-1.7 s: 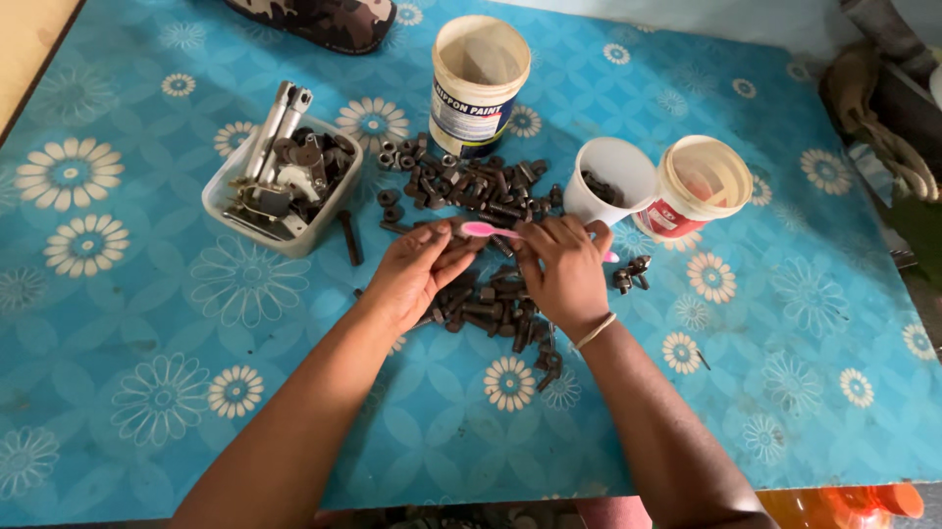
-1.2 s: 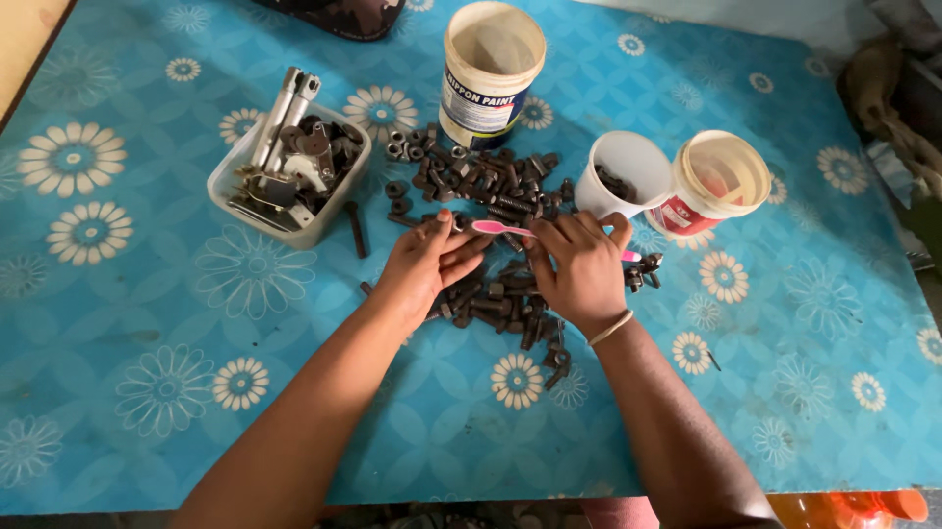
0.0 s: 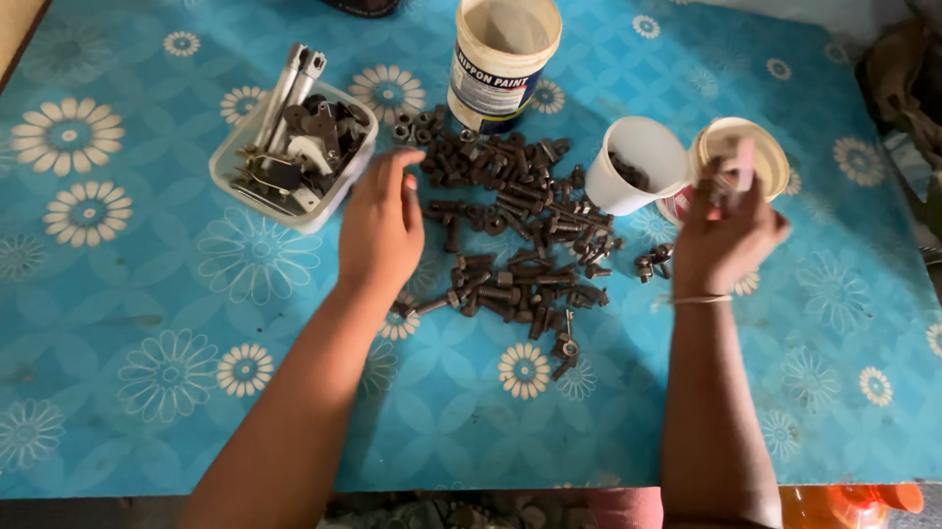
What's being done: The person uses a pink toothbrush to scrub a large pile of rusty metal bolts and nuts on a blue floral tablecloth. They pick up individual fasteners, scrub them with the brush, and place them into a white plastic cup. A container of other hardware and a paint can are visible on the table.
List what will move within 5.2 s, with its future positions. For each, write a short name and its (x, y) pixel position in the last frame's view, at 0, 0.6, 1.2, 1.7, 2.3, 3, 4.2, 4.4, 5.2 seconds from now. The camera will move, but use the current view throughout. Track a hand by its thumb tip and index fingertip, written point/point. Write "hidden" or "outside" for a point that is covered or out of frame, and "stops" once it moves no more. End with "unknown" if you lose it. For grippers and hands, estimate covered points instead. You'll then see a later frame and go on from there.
pink toothbrush: (743, 165) (713, 175) (586, 213) (562, 216) (528, 223) (529, 226) (519, 263) (525, 267) (764, 189)
metal hex nut: hidden hidden hidden hidden (480, 224) (492, 253) (487, 221) (489, 223) (749, 170)
left hand: (410, 182)/(414, 155) (417, 199)/(407, 159) (439, 224)/(428, 195) (433, 232)/(419, 218) (485, 229)/(481, 224) (494, 235)/(508, 235) (476, 230)/(480, 231) (482, 236)/(485, 231) (474, 208)/(484, 218)
right hand: (698, 185)/(732, 165) (688, 181)/(705, 179) (565, 212)/(579, 190) (551, 226)/(568, 206) (535, 240)/(530, 215) (538, 234)/(534, 217) (506, 272)/(499, 213) (506, 272)/(498, 222) (738, 168)/(750, 186)

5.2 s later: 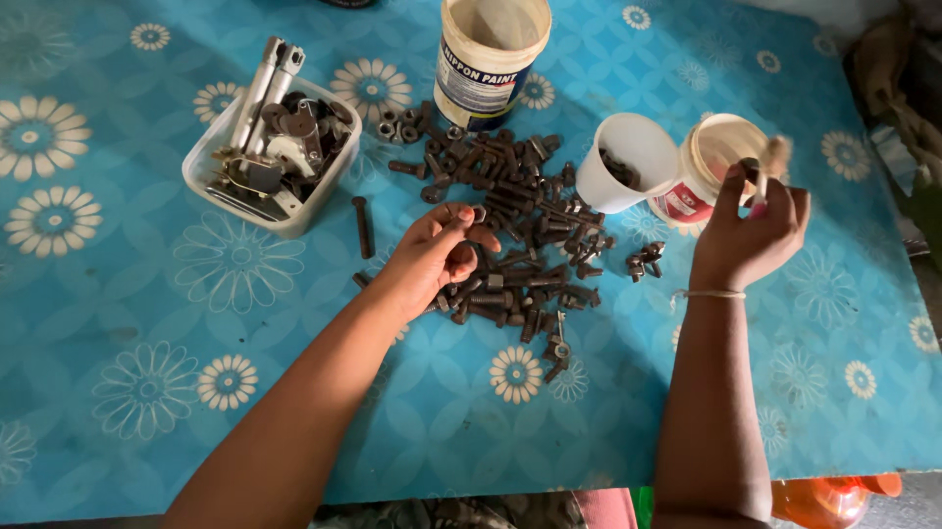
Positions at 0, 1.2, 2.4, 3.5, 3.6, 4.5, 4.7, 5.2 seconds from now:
pink toothbrush: (762, 188) (672, 204) (557, 240) (527, 211) (526, 213) (533, 209) (523, 212) (546, 195)
metal hex nut: (477, 215) hidden (484, 240) (472, 222) (467, 220) (462, 215) (466, 220) (471, 219)
left hand: (466, 208)/(476, 218) (447, 227)/(458, 194) (485, 240)/(478, 228) (457, 207)/(479, 218) (454, 205)/(478, 214) (446, 208)/(457, 214) (452, 212)/(463, 216) (453, 211)/(458, 219)
right hand: (737, 166)/(749, 184) (645, 190)/(664, 184) (538, 246)/(542, 224) (531, 222)/(521, 195) (529, 224)/(516, 199) (538, 220)/(524, 195) (526, 223)/(513, 203) (544, 204)/(540, 186)

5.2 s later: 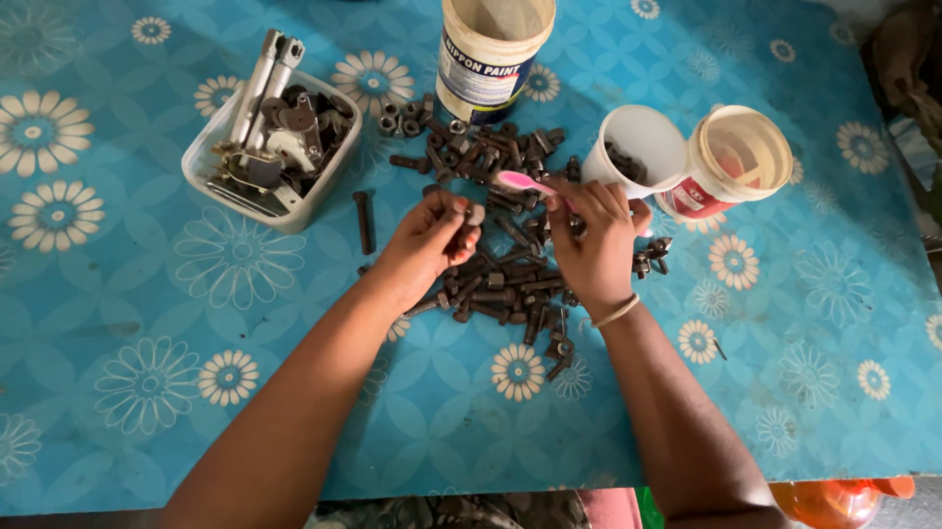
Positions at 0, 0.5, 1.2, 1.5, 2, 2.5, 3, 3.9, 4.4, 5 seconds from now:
pink toothbrush: (552, 191) (609, 221) (639, 204) (599, 201) (521, 226) (550, 210) (515, 262) (694, 191) (514, 256) (515, 246)
small metal nut: hidden hidden hidden hidden (466, 234) (480, 238) (487, 238) hidden hidden hidden
left hand: (457, 206)/(462, 214) (462, 208)/(488, 209) (475, 246)/(473, 218) (471, 234)/(487, 209) (465, 221)/(459, 172) (475, 225)/(470, 179) (472, 245)/(478, 194) (417, 206)/(437, 182) (420, 214)/(438, 175) (424, 185)/(418, 168)
right hand: (549, 200)/(546, 182) (585, 199)/(588, 177) (612, 183)/(656, 166) (562, 215)/(612, 180) (519, 224)/(525, 218) (543, 216)/(550, 204) (482, 262)/(498, 230) (694, 170)/(708, 165) (507, 259)/(481, 237) (503, 264)/(499, 245)

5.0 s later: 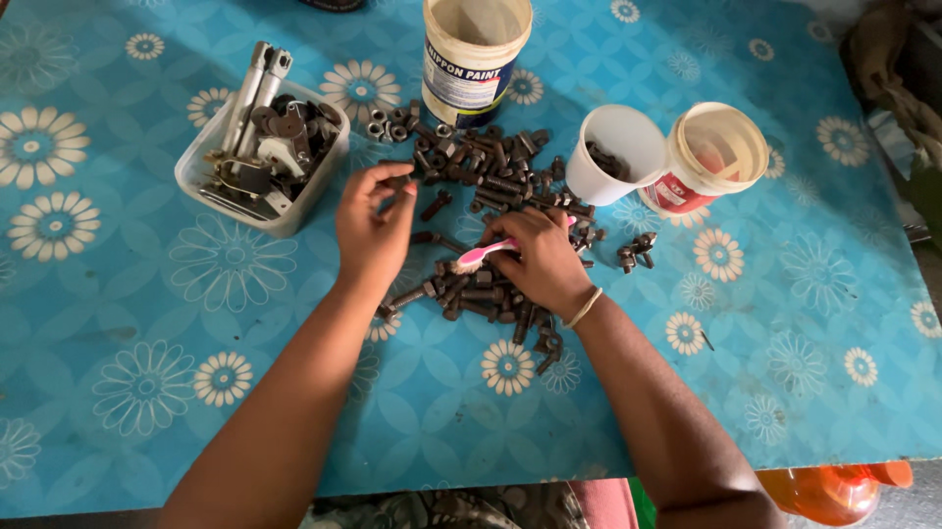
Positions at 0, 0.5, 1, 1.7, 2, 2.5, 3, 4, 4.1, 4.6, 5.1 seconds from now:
pink toothbrush: (505, 244) (531, 253) (535, 235) (533, 219) (553, 214) (524, 227) (734, 179) (525, 219) (523, 220) (539, 215) (603, 228)
small dark nut: hidden (488, 232) (491, 236) (482, 236) (483, 237) (481, 238) (717, 152) hidden hidden hidden hidden
small metal nut: hidden hidden hidden hidden hidden hidden (438, 217) (455, 221) (453, 224) (467, 231) hidden
left hand: (413, 189)/(406, 173) (482, 244)/(465, 221) (481, 244)/(482, 230) (480, 238)/(488, 227) (485, 253)/(483, 236) (481, 249)/(479, 227) (451, 225)/(463, 187) (446, 217)/(434, 159) (445, 222)/(430, 161) (454, 237)/(397, 153) (452, 217)/(443, 166)
right hand: (494, 262)/(489, 244) (496, 237)/(500, 222) (513, 248)/(520, 208) (514, 213)/(539, 211) (523, 202)/(553, 211) (501, 245)/(516, 224) (722, 138)/(724, 178) (511, 219)/(527, 213) (510, 221)/(525, 212) (503, 224)/(531, 202) (568, 185)/(591, 162)

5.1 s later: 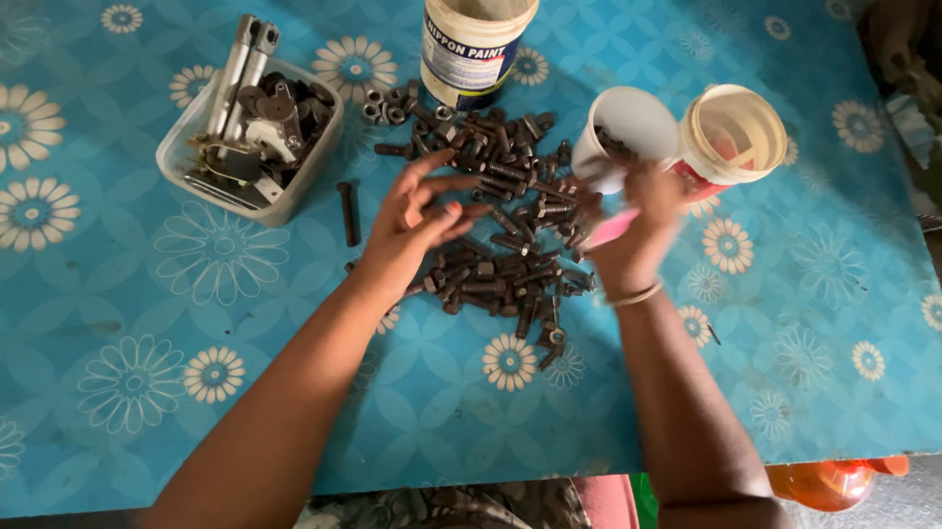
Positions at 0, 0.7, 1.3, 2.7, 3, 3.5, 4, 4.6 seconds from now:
pink toothbrush: (615, 225) (643, 208) (623, 216) (542, 194) (537, 194) (545, 183) (548, 223) (728, 166)
bunch of steel hex nuts: (386, 107) (386, 107) (417, 117) hidden hidden hidden hidden (461, 185)
metal hex nut: hidden hidden hidden (482, 195) (478, 200) (487, 188) (509, 194) hidden
left hand: (456, 208)/(447, 153) (417, 189)/(394, 125) (421, 112)/(401, 67) (472, 198)/(482, 147) (473, 194)/(488, 156) (472, 180)/(486, 175) (483, 191)/(498, 182) (444, 207)/(471, 159)
right hand: (580, 178)/(605, 154) (629, 167)/(633, 168) (618, 173)/(618, 169) (540, 203)/(541, 183) (537, 202)/(542, 185) (542, 194)/(548, 174) (514, 214)/(536, 192) (704, 144)/(730, 133)

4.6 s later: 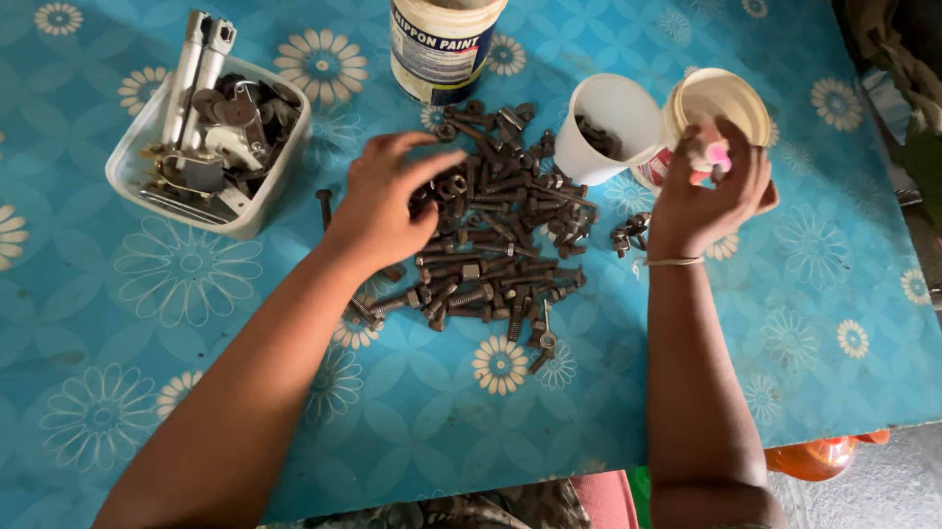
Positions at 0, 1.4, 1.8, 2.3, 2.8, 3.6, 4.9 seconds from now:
pink toothbrush: (715, 156) (545, 186) (545, 178) (527, 202) (547, 184) (510, 230) (545, 191)
large hex nut: hidden (492, 205) (498, 214) (480, 189) (476, 187) (493, 203) (481, 191)
left hand: (430, 208)/(455, 158) (478, 201)/(484, 191) (486, 213)/(487, 197) (467, 192)/(480, 183) (453, 186)/(470, 175) (474, 205)/(480, 204) (458, 181)/(478, 202)
right hand: (691, 134)/(717, 122) (547, 178)/(557, 184) (546, 174)/(557, 179) (524, 196)/(539, 195) (537, 179)/(556, 182) (498, 234)/(499, 190) (522, 197)/(549, 186)

